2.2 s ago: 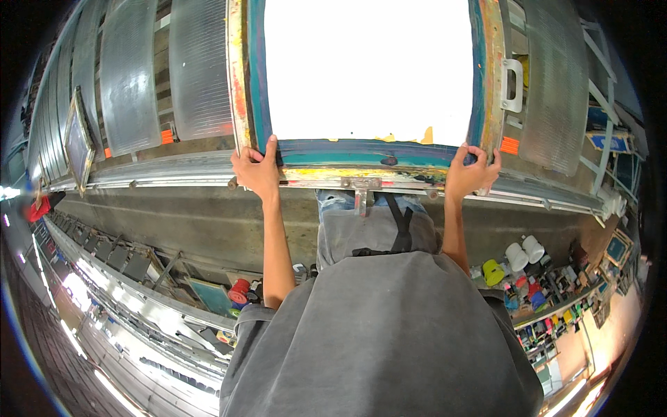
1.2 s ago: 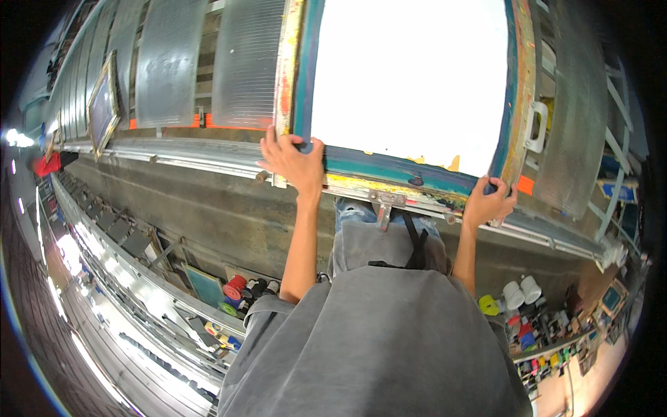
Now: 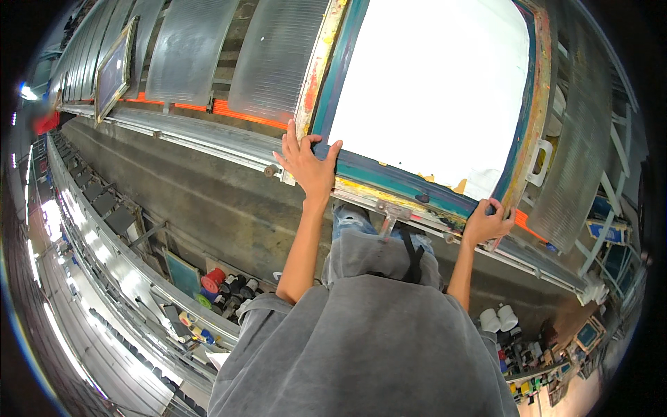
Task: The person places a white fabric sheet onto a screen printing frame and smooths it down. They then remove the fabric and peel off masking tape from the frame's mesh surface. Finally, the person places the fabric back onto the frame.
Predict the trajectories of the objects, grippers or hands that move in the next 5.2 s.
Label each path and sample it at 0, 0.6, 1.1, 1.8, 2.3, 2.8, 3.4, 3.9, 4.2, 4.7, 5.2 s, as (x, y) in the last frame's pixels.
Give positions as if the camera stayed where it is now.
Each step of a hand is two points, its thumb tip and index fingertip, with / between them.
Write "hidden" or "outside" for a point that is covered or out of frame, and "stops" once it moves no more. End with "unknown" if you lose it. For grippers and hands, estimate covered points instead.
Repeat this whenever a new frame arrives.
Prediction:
wooden screen printing frame: (430, 91) (434, 91) (446, 91) (452, 88) (439, 83) (434, 82) stops

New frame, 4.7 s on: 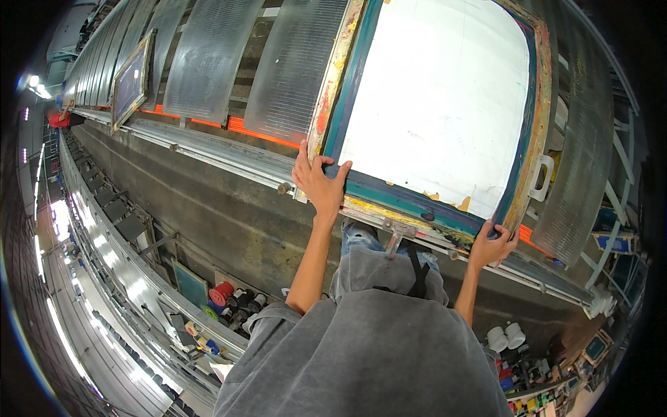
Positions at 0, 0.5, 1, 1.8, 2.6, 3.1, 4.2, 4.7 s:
wooden screen printing frame: (439, 103) (439, 103) (439, 103) (438, 104) (455, 100) (457, 103) (457, 96) (455, 91)

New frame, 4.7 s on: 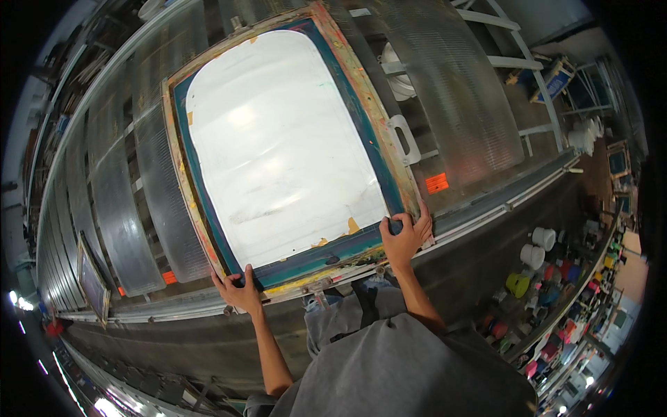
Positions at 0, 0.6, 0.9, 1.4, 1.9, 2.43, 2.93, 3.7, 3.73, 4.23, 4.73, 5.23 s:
white sheet with rounded corners: (276, 144) (276, 144) (276, 144) (276, 144) (276, 144) (276, 144) (276, 144) (276, 144) (276, 144) (276, 144) (276, 144) (233, 181)
left hand: (248, 267)/(240, 279) (253, 264)/(244, 277) (253, 264)/(244, 276) (253, 264)/(244, 277) (252, 265)/(244, 277) (252, 264)/(242, 277) (252, 264)/(242, 276) (252, 263)/(244, 276) (252, 263)/(244, 276) (251, 263)/(244, 276) (252, 262)/(245, 275) (129, 248)/(138, 249)
right hand: (390, 218)/(398, 220) (395, 214)/(403, 217) (398, 212)/(405, 215) (396, 215)/(404, 217) (393, 216)/(402, 217) (393, 215)/(401, 217) (393, 214)/(402, 216) (395, 213)/(403, 215) (395, 214)/(403, 215) (394, 214)/(401, 216) (394, 214)/(402, 216) (397, 209)/(406, 208)

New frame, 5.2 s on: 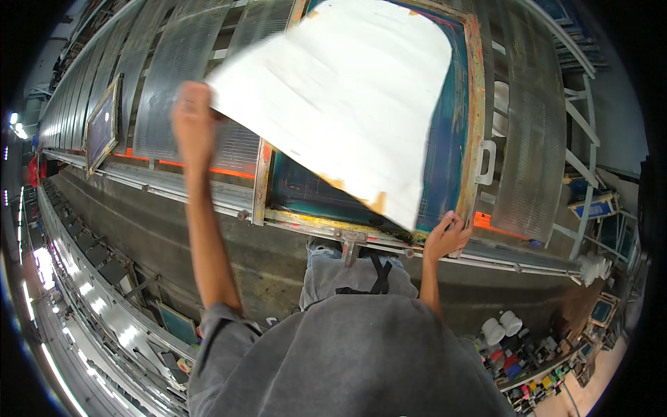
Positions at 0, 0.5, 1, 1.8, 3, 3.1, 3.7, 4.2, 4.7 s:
white sheet with rounded corners: (349, 99) (187, 71) (177, 95) stops
wooden screen printing frame: (377, 113) (379, 111) (376, 113) (367, 114) (375, 77) (380, 76) (366, 79) (611, 109) (547, 107)
left hand: (199, 94)/(205, 102) (124, 169)/(130, 160) (217, 173)/(231, 178) (223, 191)/(234, 210) (147, 231)/(174, 188) (170, 247)/(170, 187) (191, 278)/(169, 198) (351, 371)/(465, 252) (355, 156)/(373, 170)
right hand: (447, 211)/(452, 216) (449, 214)/(451, 216) (464, 221)/(470, 224) (469, 212)/(464, 214) (445, 206)/(443, 209) (440, 206)/(442, 208) (462, 175)/(436, 132) unknown

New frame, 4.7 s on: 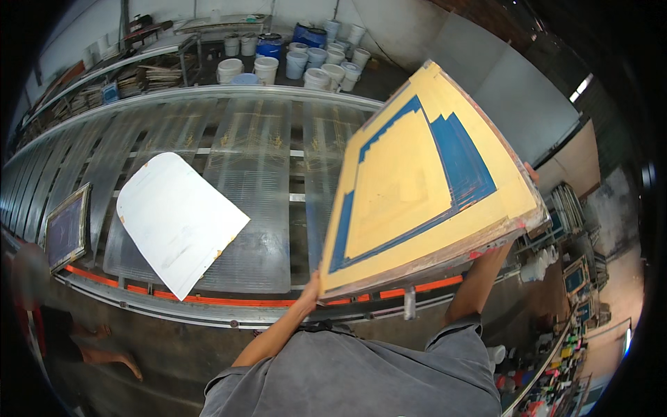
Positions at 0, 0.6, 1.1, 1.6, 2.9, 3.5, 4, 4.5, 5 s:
wooden screen printing frame: (417, 188) (322, 206) (314, 226) stops
strip of yellow masking tape: (394, 235) (394, 235) (394, 235) (394, 235) (394, 235) (326, 292) stops
left hand: (315, 267)/(328, 277) (226, 279)/(234, 292) (232, 290)/(239, 307) stops
right hand: (526, 168)/(507, 155) (426, 234)/(414, 244) (398, 255)/(397, 271) (391, 261)/(401, 263) (285, 288)/(283, 282) (298, 295)/(299, 291) (292, 290)/(297, 292) (295, 294)/(303, 289) (297, 296)/(304, 291)

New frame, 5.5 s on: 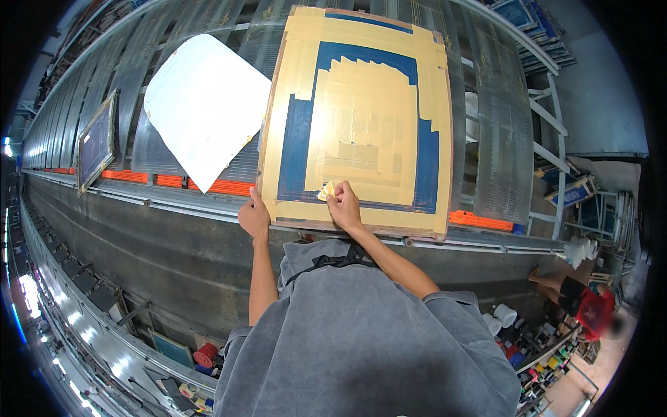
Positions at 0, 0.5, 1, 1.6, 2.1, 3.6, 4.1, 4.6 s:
strip of yellow masking tape: (329, 192) (328, 192) (328, 192) (332, 193) (337, 196) (372, 211) (397, 221) (505, 273)
right hand: (329, 197)/(337, 193) (331, 197)/(338, 194) (331, 199)/(339, 196) (335, 202)/(342, 200) (341, 205)/(348, 204) (386, 234)/(392, 234) (421, 253)/(427, 253) (512, 319)/(516, 314)

